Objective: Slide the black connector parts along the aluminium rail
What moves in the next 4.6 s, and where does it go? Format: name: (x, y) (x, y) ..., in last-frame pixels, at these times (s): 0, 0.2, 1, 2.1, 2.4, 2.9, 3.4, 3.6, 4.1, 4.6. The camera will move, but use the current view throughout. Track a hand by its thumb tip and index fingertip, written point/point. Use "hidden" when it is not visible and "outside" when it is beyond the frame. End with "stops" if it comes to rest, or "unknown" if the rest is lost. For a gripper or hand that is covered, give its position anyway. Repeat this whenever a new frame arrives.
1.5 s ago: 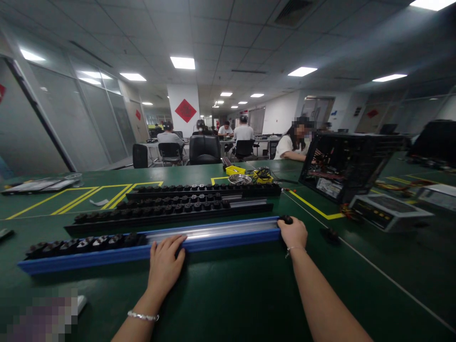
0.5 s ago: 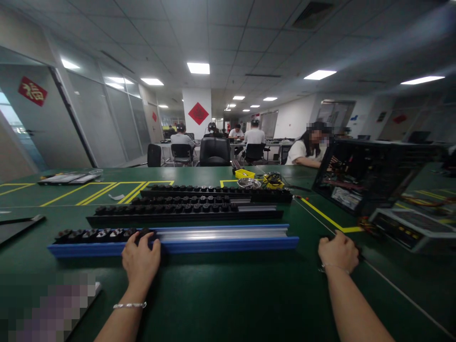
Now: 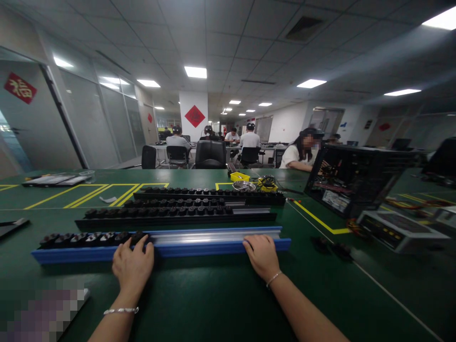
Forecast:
black connector clip: (140, 238) (142, 238) (165, 237) (176, 237) (179, 237) (185, 236) (191, 235) (192, 236) (197, 234) (205, 234)
left hand: (150, 242)/(146, 237) (150, 243)/(149, 236) (171, 244)/(173, 236) (182, 247)/(184, 235) (184, 248)/(187, 236) (187, 251)/(191, 237) (189, 252)/(189, 237) (188, 252)/(184, 237) (189, 255)/(190, 238) (188, 255)/(190, 240)
right hand: (246, 241)/(244, 241) (245, 243)/(244, 241) (245, 243)/(244, 240) (244, 243)/(243, 240) (244, 243)/(243, 240) (244, 243)/(243, 240) (239, 238)/(240, 241) (222, 236)/(221, 241) (194, 237)/(200, 233) (203, 236)/(207, 235)

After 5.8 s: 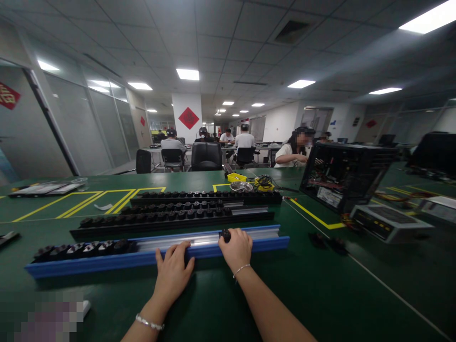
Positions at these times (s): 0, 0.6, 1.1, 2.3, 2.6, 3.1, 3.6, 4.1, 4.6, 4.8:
black connector clip: (225, 235) (230, 234) (235, 233) (249, 233) (251, 233) (258, 232) (264, 232) (271, 231) (277, 230) (280, 230)
right hand: (224, 236)/(226, 236) (230, 236)/(231, 235) (234, 235)/(236, 235) (247, 234)/(249, 233) (250, 234)/(251, 233) (257, 234)/(259, 231) (263, 232)/(264, 230) (268, 231)/(270, 230) (273, 231)/(277, 229) (276, 230)/(279, 228)

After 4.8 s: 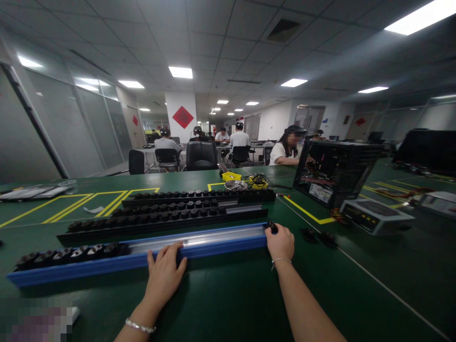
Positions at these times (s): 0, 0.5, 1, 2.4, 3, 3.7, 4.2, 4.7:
black connector clip: (272, 227) (285, 226) (305, 231) stops
black connector clip: (124, 249) (124, 249) (124, 249) (116, 252) (122, 251) (129, 247) (133, 246) (134, 246)
left hand: (182, 258)/(183, 244) (182, 258)/(182, 244) (181, 258)/(182, 245) (129, 251)/(127, 247) (134, 251)/(132, 246) (140, 249)/(138, 245) (143, 248)/(141, 244) (145, 247)/(142, 244)
right hand: (269, 227)/(273, 225) (282, 226)/(286, 225) (300, 230)/(306, 230) (245, 243)/(244, 238) (245, 242)/(245, 239) (245, 242)/(244, 239) (246, 242)/(244, 238) (254, 237)/(253, 238)

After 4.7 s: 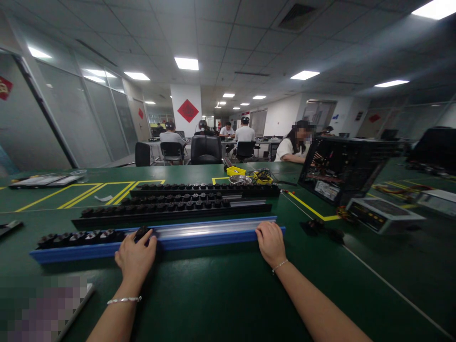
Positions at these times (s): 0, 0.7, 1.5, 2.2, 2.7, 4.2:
black connector clip: (142, 233) (148, 233) (159, 232) (165, 231) (171, 231) (190, 228)
left hand: (153, 235)/(150, 231) (157, 235)/(157, 231) (168, 236)/(168, 230) (174, 238)/(174, 229) (179, 238)/(179, 228) (189, 246)/(193, 233)
right hand: (258, 230)/(257, 231) (255, 230)/(257, 234) (252, 233)/(250, 230) (252, 234)/(250, 229) (252, 234)/(250, 230) (240, 235)/(237, 228)

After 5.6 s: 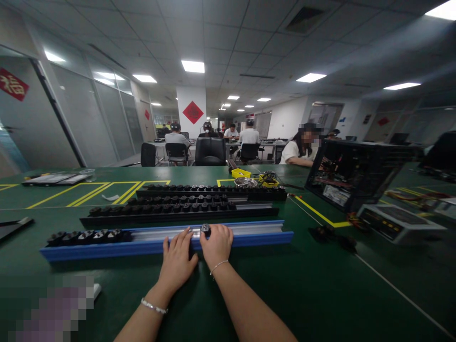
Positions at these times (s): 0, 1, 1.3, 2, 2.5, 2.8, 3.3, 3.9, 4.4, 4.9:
black connector clip: (205, 230) (216, 230) (220, 230) (224, 229) (227, 228) (229, 229) (233, 228) (237, 228) (239, 228) (242, 228)
right hand: (206, 231)/(208, 230) (217, 230)/(219, 229) (219, 230)/(221, 229) (224, 230)/(225, 228) (227, 230)/(228, 229) (230, 230)/(231, 229) (233, 230)/(234, 227) (236, 231)/(238, 226) (239, 230)/(241, 226) (243, 230)/(244, 226)

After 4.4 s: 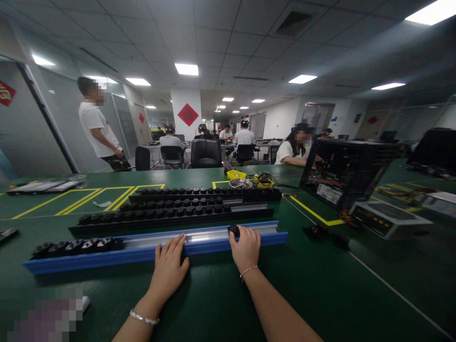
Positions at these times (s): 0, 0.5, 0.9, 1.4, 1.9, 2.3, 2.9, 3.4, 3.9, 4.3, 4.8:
black connector clip: (234, 231) (237, 231) (239, 230) (243, 230) (248, 229) (254, 228) (260, 228) (264, 228) (269, 228) (272, 227) (279, 227)
right hand: (234, 233)/(235, 229) (237, 233)/(239, 228) (238, 232)/(241, 229) (241, 232)/(244, 228) (246, 231)/(249, 228) (252, 229)/(255, 227) (257, 229)/(260, 227) (260, 229)/(263, 227) (265, 227)/(269, 226) (269, 227)/(273, 226) (276, 226)/(280, 225)

